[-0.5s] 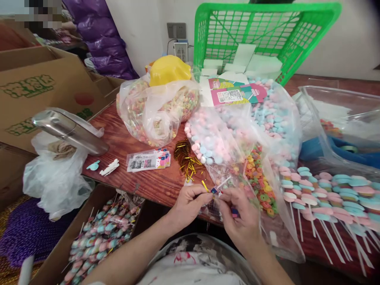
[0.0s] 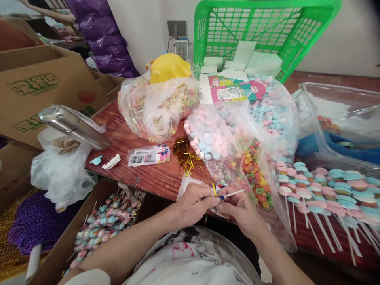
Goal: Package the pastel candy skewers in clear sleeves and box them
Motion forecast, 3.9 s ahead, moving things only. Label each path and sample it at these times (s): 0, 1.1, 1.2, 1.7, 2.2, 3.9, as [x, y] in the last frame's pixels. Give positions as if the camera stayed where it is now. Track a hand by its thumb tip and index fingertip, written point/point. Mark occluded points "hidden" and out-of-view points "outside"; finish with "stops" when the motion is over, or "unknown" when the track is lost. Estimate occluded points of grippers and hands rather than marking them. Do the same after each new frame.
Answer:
sleeved pastel candy skewer: [213, 202] [229, 171] [239, 161] [186, 201] hidden hidden
left hand: [220, 200]/[214, 213] [222, 174]/[243, 171] [228, 178]/[240, 178] [197, 203]/[187, 163] [184, 217]/[188, 211] [208, 197]/[212, 200]
right hand: [215, 203]/[218, 203] [234, 171]/[232, 172] [242, 160]/[237, 163] [180, 197]/[183, 203] [298, 198]/[290, 194] [325, 247]/[309, 245]

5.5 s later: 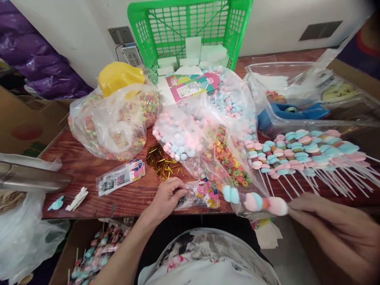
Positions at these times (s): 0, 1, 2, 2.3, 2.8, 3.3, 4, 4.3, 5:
pastel candy skewer with blue tip: hidden [226, 201] [208, 204] [204, 212] [203, 206] [198, 209] [196, 208] [196, 206] [186, 208]
clear printed sleeve: [193, 195] [191, 195] [191, 207] [199, 214] [198, 208] [198, 210] [196, 209] [196, 207] [184, 209]
left hand: [188, 190]/[186, 195] [189, 193]/[191, 197] [208, 216]/[200, 205] [215, 222]/[207, 215] [202, 209]/[199, 207] [214, 219]/[206, 211] [212, 216]/[206, 211] [207, 219]/[208, 191] [186, 195]/[190, 182]

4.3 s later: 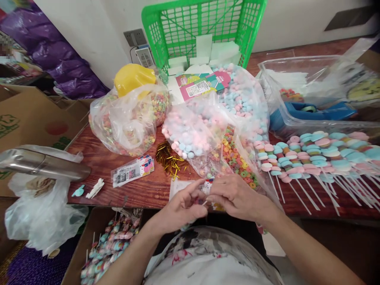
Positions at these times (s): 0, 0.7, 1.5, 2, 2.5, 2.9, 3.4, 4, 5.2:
pastel candy skewer with blue tip: [201, 203] [191, 204] [184, 207] [189, 213] [194, 218] [162, 241] [141, 221] [150, 216] [154, 223]
clear printed sleeve: [201, 203] [191, 204] [184, 209] [189, 214] [194, 218] [160, 242] [140, 224] [149, 219] [154, 226]
left hand: [211, 216]/[213, 189] [192, 191]/[196, 179] [180, 190]/[189, 201] unknown
right hand: [208, 196]/[214, 204] [195, 191]/[199, 199] [190, 187]/[187, 193] unknown

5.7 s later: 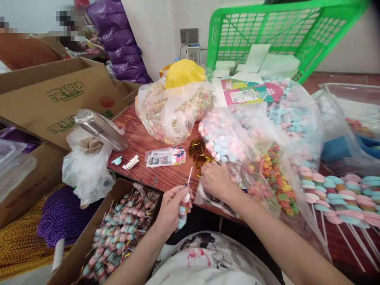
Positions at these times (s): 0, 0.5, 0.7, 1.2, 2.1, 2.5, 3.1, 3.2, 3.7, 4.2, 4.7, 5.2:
pastel candy skewer with blue tip: [184, 207] [194, 203] [198, 207] [209, 204] [218, 250] [232, 211] [231, 170] [231, 174] [200, 197] hidden hidden hidden
clear printed sleeve: [183, 209] [193, 206] [198, 209] [209, 204] [216, 249] [232, 211] [233, 169] [232, 173] [200, 198] hidden hidden hidden
gold twist tie: hidden [232, 182] [206, 181] [216, 192] [242, 236] hidden hidden hidden hidden hidden hidden hidden
pastel candy skewer with pink tip: hidden hidden hidden hidden hidden hidden hidden hidden hidden [316, 185] [323, 188] [345, 196]
left hand: [191, 187]/[192, 193] [204, 187]/[204, 196] [212, 191]/[207, 203] [215, 192]/[211, 208] [254, 265]/[243, 262] [237, 227]/[247, 228] [211, 160]/[218, 160] [207, 156]/[214, 156] unknown
right hand: [203, 176]/[203, 176] [217, 178]/[209, 179] [215, 190]/[201, 188] [222, 197]/[220, 192] [253, 264]/[237, 255] [243, 228]/[237, 229] [232, 179]/[228, 183] [227, 191]/[224, 194] [201, 199]/[199, 202] [327, 211]/[319, 212] [338, 212]/[332, 216] unknown

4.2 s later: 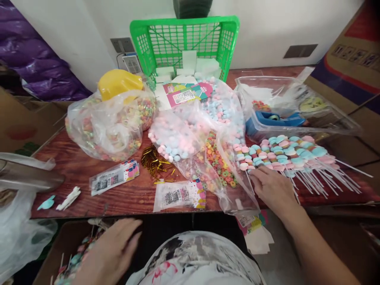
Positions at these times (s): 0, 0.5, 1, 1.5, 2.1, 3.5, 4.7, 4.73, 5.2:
pastel candy skewer with pink tip: [241, 158] [247, 159] [255, 160] [266, 162] [260, 153] [267, 178] [260, 176] [260, 175] [258, 179]
left hand: [150, 228]/[156, 220] [181, 199]/[191, 194] [187, 198]/[190, 199] [186, 193]/[188, 197] [187, 194]/[189, 197] [258, 159]/[259, 156] [237, 147]/[242, 149] [238, 146]/[243, 148] [256, 163]/[259, 158]
right hand: [250, 175]/[248, 178] [257, 173]/[256, 177] unknown

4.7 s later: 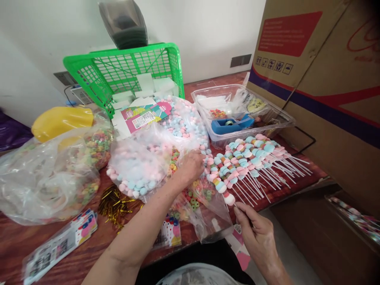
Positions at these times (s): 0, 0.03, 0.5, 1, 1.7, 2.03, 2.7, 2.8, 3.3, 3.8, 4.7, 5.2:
pastel candy skewer with pink tip: [224, 192] [224, 192] [219, 201] [197, 214] [178, 221] [206, 200] [194, 226] [190, 230] [189, 235] [183, 237] [165, 249] [169, 258]
clear printed sleeve: [159, 236] [159, 236] [159, 236] [159, 236] [159, 236] [159, 236] [149, 241] [149, 241] [151, 238] [149, 241] [143, 250] [148, 274]
pink marshmallow piece: hidden hidden [206, 182] [183, 193] [176, 204] [197, 182] [182, 212] [177, 216] [173, 229] [164, 235] [148, 250] [151, 273]
left hand: [201, 163]/[207, 165] [202, 162]/[208, 163] [210, 187]/[213, 180] [190, 196]/[185, 189] [176, 206]/[179, 199] [167, 252]/[174, 239] [151, 245]/[159, 243] [150, 241]/[156, 245] [149, 241]/[152, 245] [149, 240]/[147, 245] [140, 248]/[146, 231] outside
right hand: [237, 211]/[233, 206] [236, 211]/[233, 206] [234, 219]/[228, 211] [210, 238]/[205, 229] [190, 237]/[184, 234] [214, 223]/[212, 219] [208, 246]/[202, 242] [205, 248]/[199, 244] [208, 247]/[198, 242] [202, 246]/[193, 242] [189, 248]/[176, 249] [190, 249]/[180, 250]

